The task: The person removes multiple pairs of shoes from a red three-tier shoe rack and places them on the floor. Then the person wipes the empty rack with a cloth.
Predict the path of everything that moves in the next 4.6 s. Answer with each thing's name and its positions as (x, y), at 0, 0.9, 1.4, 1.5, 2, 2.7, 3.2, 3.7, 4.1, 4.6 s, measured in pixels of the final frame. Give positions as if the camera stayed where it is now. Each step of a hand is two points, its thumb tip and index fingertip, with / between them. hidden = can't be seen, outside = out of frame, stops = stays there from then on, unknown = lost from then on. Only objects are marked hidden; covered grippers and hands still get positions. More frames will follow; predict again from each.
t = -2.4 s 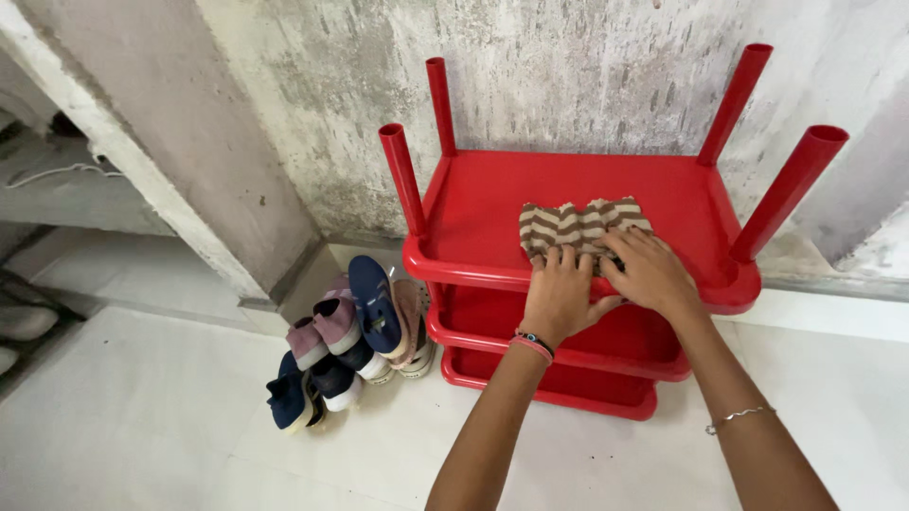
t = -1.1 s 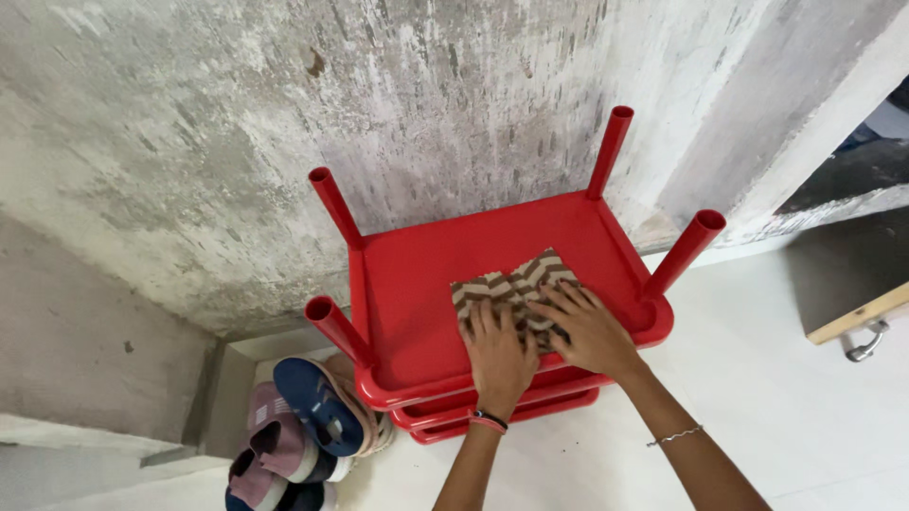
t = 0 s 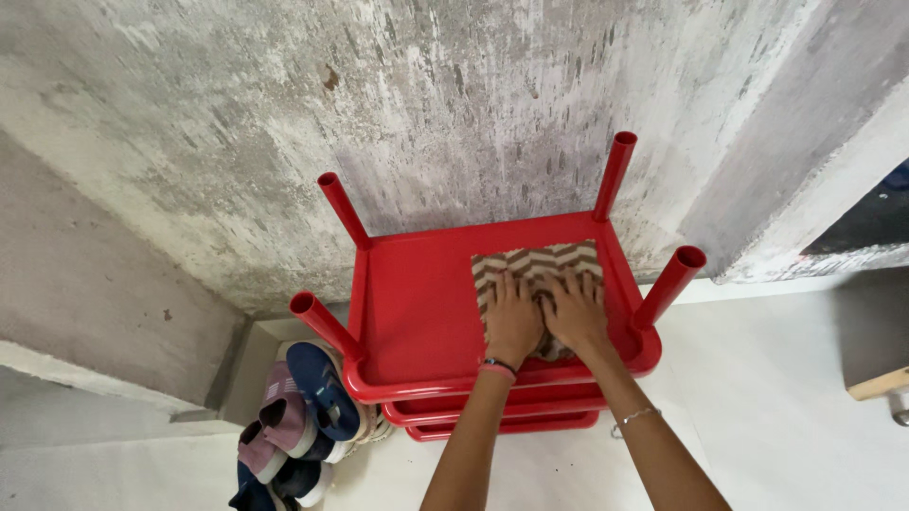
brown and cream chevron cloth: (537, 287) (423, 275) (482, 272) (507, 273) (519, 292) (434, 320) (527, 313) (525, 320) (440, 340) (421, 342)
left hand: (535, 305)/(519, 277) (407, 282)/(393, 258) (472, 287)/(458, 258) (496, 287)/(484, 257) (503, 303)/(497, 273) (428, 343)/(404, 316) (529, 341)/(506, 305) (524, 353)/(500, 316) (437, 365)/(414, 342) (415, 376)/(401, 352)
right hand: (544, 299)/(548, 270) (411, 277)/(404, 251) (478, 279)/(471, 254) (504, 279)/(499, 252) (512, 299)/(518, 269) (428, 340)/(420, 312) (530, 338)/(529, 306) (522, 342)/(528, 315) (443, 371)/(438, 336) (425, 362)/(415, 350)

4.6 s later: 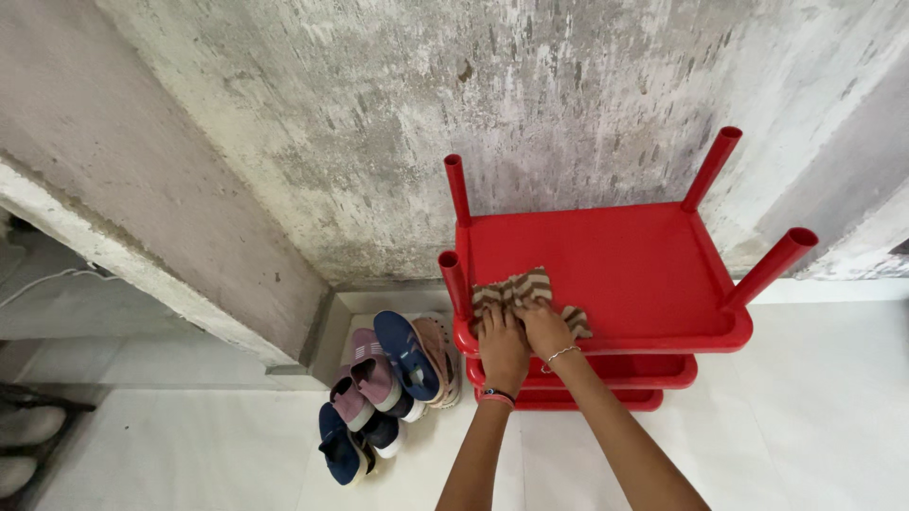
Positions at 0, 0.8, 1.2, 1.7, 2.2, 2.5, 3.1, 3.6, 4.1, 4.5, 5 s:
brown and cream chevron cloth: (523, 301) (620, 288) (687, 282) (778, 256) (749, 279) (755, 266) (738, 280) (772, 247) (770, 253) (744, 285) (638, 309)
left hand: (518, 329)/(506, 308) (620, 316)/(609, 292) (683, 304)/(685, 283) (745, 284)/(754, 252) (741, 311)/(729, 266) (749, 279)/(743, 245) (746, 292)/(746, 269) (773, 285)/(753, 238) (764, 291)/(749, 252) (744, 305)/(741, 290) (628, 330)/(634, 315)
right hand: (525, 319)/(515, 309) (639, 310)/(634, 299) (702, 312)/(705, 292) (745, 287)/(812, 253) (740, 306)/(772, 277) (767, 270)/(777, 236) (726, 296)/(743, 268) (760, 266)/(780, 237) (763, 269)/(806, 236) (741, 297)/(746, 279) (625, 327)/(626, 312)

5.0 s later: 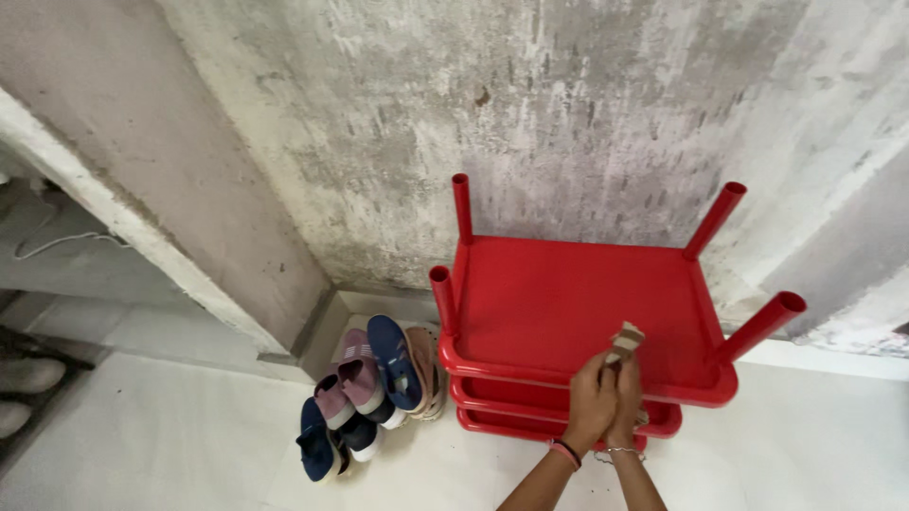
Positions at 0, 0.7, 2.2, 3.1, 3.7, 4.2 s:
brown and cream chevron cloth: (622, 348) (445, 285) (446, 315) (453, 342) (506, 313) (541, 307)
left hand: (608, 367)/(616, 353) (435, 298)/(426, 274) (432, 315)/(420, 303) (458, 356)/(451, 337) (511, 328)/(471, 304) (505, 344)/(494, 325)
right hand: (608, 364)/(611, 349) (448, 290)/(458, 261) (460, 313)/(464, 278) (470, 348)/(468, 337) (536, 296)/(545, 277) (525, 319)/(555, 303)

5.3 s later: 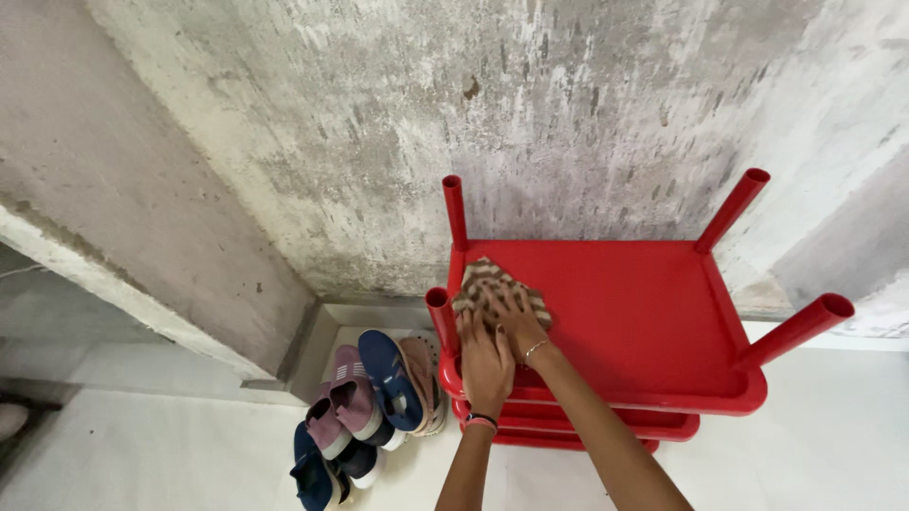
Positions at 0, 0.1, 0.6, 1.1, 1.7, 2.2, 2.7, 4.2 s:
brown and cream chevron cloth: (497, 297) (506, 309) (581, 279) (649, 324) (513, 318) (608, 355) (691, 398) (666, 388)
left hand: (500, 330)/(476, 307) (501, 332)/(480, 309) (509, 329)/(477, 311) (509, 331)/(480, 315) (506, 334)/(488, 314) (501, 333)/(490, 324) (503, 333)/(491, 332) (636, 432)/(652, 386)
right hand: (492, 336)/(476, 305) (498, 356)/(486, 323) (555, 285)/(560, 255) (623, 320)/(651, 297) (499, 368)/(493, 325) (605, 382)/(589, 366) (674, 423)/(677, 386) (664, 427)/(647, 392)

